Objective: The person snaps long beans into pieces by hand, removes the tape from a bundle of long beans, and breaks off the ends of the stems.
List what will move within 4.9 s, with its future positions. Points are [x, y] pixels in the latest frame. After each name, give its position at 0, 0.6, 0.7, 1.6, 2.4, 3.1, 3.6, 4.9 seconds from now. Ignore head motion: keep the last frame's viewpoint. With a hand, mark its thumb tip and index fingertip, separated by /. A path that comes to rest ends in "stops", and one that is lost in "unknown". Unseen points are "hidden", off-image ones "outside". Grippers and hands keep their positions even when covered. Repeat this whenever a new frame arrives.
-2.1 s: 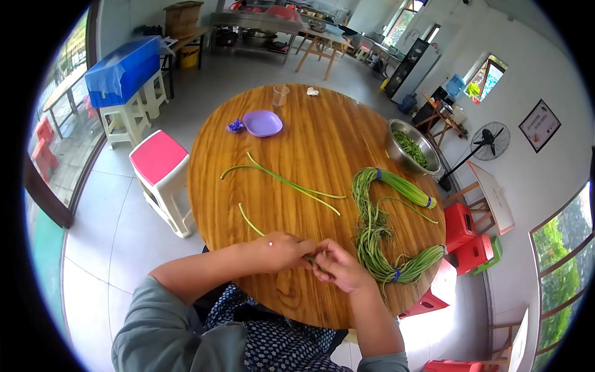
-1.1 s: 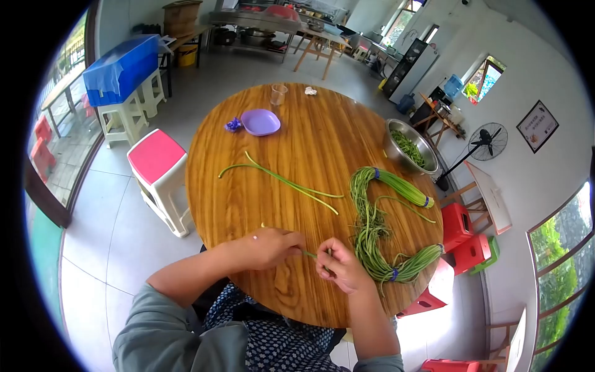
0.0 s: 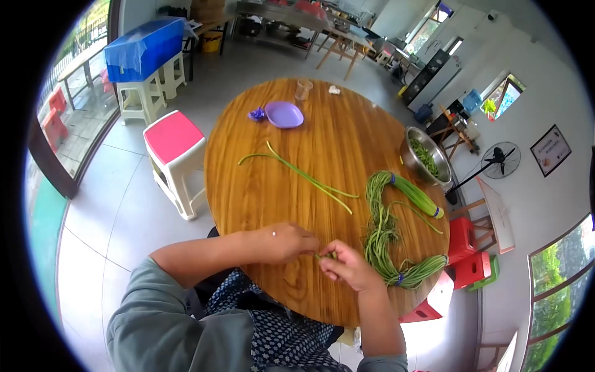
long green bean: [322, 256] [321, 232] [324, 225] [340, 274] hidden hidden hidden hidden
long green bean: [311, 179] [311, 179] [311, 179] [311, 179] [311, 179] [305, 180] [298, 191] [297, 194]
left hand: [306, 254]/[313, 248] [310, 240]/[312, 233] [319, 227]/[317, 223] [328, 226]/[333, 220] [291, 218]/[294, 212] [329, 199]/[330, 195] [323, 212]/[331, 207] [333, 217]/[333, 214]
right hand: [325, 258]/[324, 253] [318, 240]/[321, 238] [324, 232]/[325, 229] [353, 263]/[347, 256] [381, 187]/[375, 182] [366, 221]/[367, 215] [348, 225]/[348, 220] [349, 226]/[348, 223]

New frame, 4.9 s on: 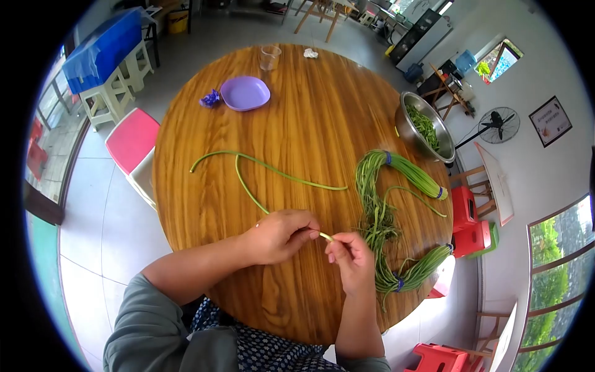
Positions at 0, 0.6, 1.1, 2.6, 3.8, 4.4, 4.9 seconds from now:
long green bean: [262, 208] [267, 218] [262, 213] [268, 218] [317, 232] [319, 240] [273, 231]
left hand: [313, 236]/[312, 232] [310, 251]/[316, 238] [306, 255]/[312, 245] [306, 248]/[313, 241] [320, 237]/[316, 235] [314, 247]/[314, 237] [317, 254]/[321, 237]
right hand: [335, 244]/[333, 239] [339, 234]/[333, 232] [323, 253]/[322, 248] [322, 242]/[322, 239] [333, 233]/[339, 221] [347, 230]/[342, 231] [324, 242]/[324, 237]

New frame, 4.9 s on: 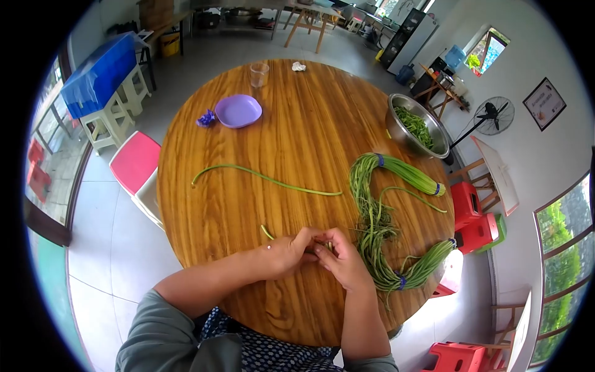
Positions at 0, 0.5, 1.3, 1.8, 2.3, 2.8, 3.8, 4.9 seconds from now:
long green bean: [271, 237] [316, 252] [333, 243] [318, 244] [328, 243] [321, 242] hidden hidden
long green bean: [265, 178] [265, 178] [265, 178] [265, 178] [265, 178] [265, 178] [265, 178] [257, 195]
left hand: [315, 256]/[317, 240] [298, 258]/[303, 249] [310, 250]/[315, 231] [313, 249]/[311, 244] [313, 235]/[320, 228] [318, 242]/[321, 222] [298, 222]/[301, 211] [295, 234]/[301, 226]
right hand: [320, 244]/[321, 240] [311, 256]/[313, 247] [323, 241]/[324, 240] [320, 243]/[323, 245] [337, 236]/[332, 233] [330, 238]/[326, 234] [420, 154]/[409, 150] [325, 236]/[327, 233]

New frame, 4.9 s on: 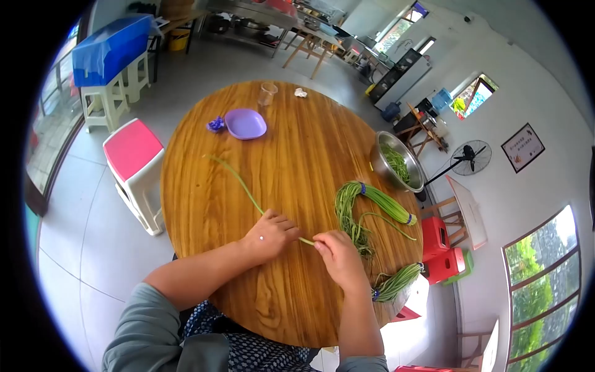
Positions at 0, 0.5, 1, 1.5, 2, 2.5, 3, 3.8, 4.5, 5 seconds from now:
long green bean: [255, 203] [256, 224] [248, 214] [253, 233] [308, 247] [237, 236] [247, 247] [236, 242] [312, 263] [311, 239]
left hand: [289, 240]/[295, 234] [301, 260]/[308, 253] [295, 252]/[294, 246] [301, 262]/[305, 251] [295, 253]/[310, 243] [290, 255]/[295, 249] [306, 247]/[307, 243] [296, 231]/[296, 229] [309, 258]/[311, 256] [305, 236]/[305, 232]
right hand: [318, 243]/[319, 241] [345, 230]/[344, 230] [307, 258]/[311, 256] [312, 251]/[315, 249] [343, 240]/[340, 239] [307, 259]/[309, 257] [313, 244]/[312, 244] [339, 244]/[335, 248] [321, 245]/[324, 246] [327, 244]/[329, 245]

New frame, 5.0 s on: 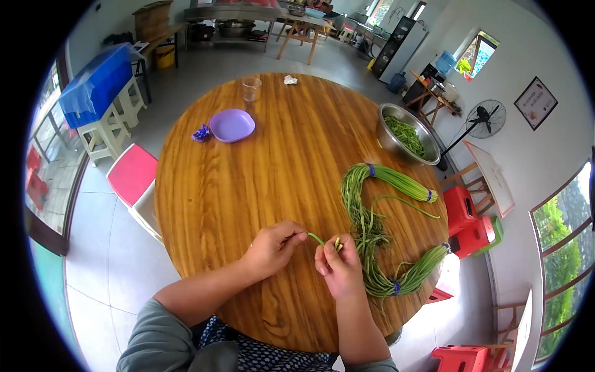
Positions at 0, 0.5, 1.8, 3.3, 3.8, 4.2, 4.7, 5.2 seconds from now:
long green bean: [315, 237] [293, 271] [325, 249] [320, 256] [320, 252] [328, 254] [329, 250] [325, 259]
left hand: [303, 239]/[303, 234] [306, 242]/[305, 242] [312, 258]/[316, 260] [310, 263]/[311, 261] [310, 256]/[310, 254] [300, 239]/[303, 240] [306, 251]/[306, 243] [312, 269]/[314, 269]
right hand: [329, 244]/[332, 245] [305, 250]/[312, 249] [320, 244]/[319, 248] [321, 243]/[318, 247] [320, 244]/[314, 249] [339, 239]/[335, 242] [322, 244]/[321, 248] [319, 248]/[317, 251]

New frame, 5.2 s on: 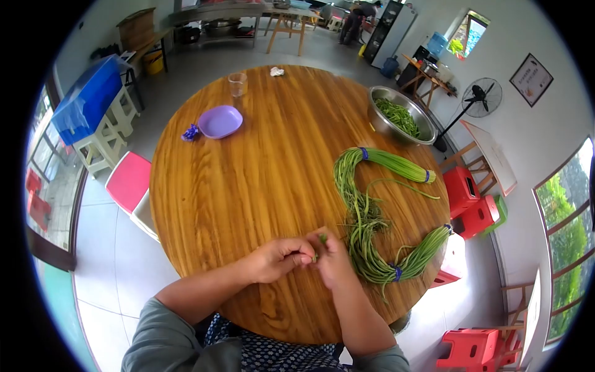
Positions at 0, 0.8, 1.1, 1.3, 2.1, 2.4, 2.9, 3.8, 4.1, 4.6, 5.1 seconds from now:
long green bean: [319, 247] [315, 238] [318, 238] [322, 240] [459, 86] hidden hidden hidden hidden hidden hidden
taped bundle of long beans: [396, 273] [396, 273] [396, 273] [396, 273] [396, 273] [396, 273] [396, 275] [325, 281] [252, 299] [248, 315] [256, 305]
left hand: [306, 258]/[309, 258] [301, 240]/[300, 235] [303, 243]/[303, 236] [303, 246]/[303, 239] [300, 241]/[299, 235] [300, 245]/[299, 237] [301, 247]/[302, 242] [239, 233]/[266, 223] [227, 254]/[228, 221] [227, 266]/[238, 237] [224, 252]/[216, 224]
right hand: [312, 236]/[310, 239] [319, 231]/[316, 235] [321, 230]/[318, 232] [310, 234]/[312, 233] [463, 94]/[475, 93] [398, 197]/[398, 193] [406, 279]/[403, 261] [309, 276]/[330, 256] [257, 299]/[259, 284] [263, 287]/[261, 271] [285, 272]/[284, 269]

